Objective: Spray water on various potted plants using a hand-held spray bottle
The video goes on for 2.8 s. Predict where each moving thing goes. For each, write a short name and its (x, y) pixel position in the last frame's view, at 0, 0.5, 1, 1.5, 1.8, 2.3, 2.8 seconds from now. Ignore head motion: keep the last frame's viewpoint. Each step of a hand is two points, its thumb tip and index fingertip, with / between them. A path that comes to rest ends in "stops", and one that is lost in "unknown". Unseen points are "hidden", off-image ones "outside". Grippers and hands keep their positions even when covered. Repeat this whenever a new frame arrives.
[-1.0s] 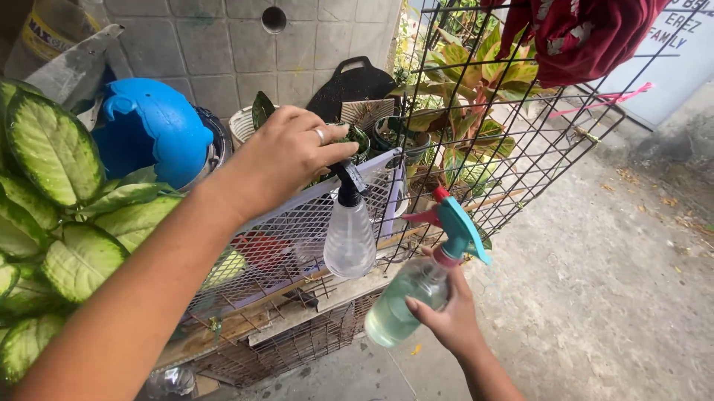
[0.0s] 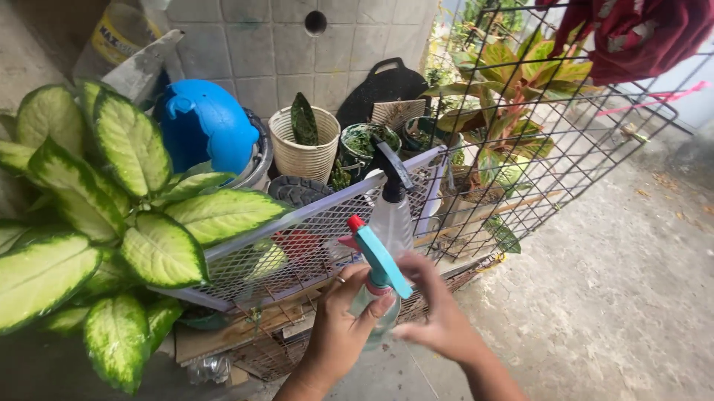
green spray bottle with turquoise and red trigger head: (378, 296) (480, 315) (517, 324) (512, 308) (505, 290) (506, 291) (479, 302)
left hand: (388, 293)/(383, 284) (485, 310)/(488, 283) (520, 325)/(521, 318) (510, 306)/(512, 287) (521, 291)/(522, 273) (542, 274)/(530, 229) (501, 280)/(500, 259)
right hand: (391, 335)/(390, 267) (466, 278)/(470, 255) (499, 293)/(509, 271) (499, 280)/(509, 238) (478, 328)/(506, 262) (467, 315)/(502, 273) (450, 325)/(485, 277)

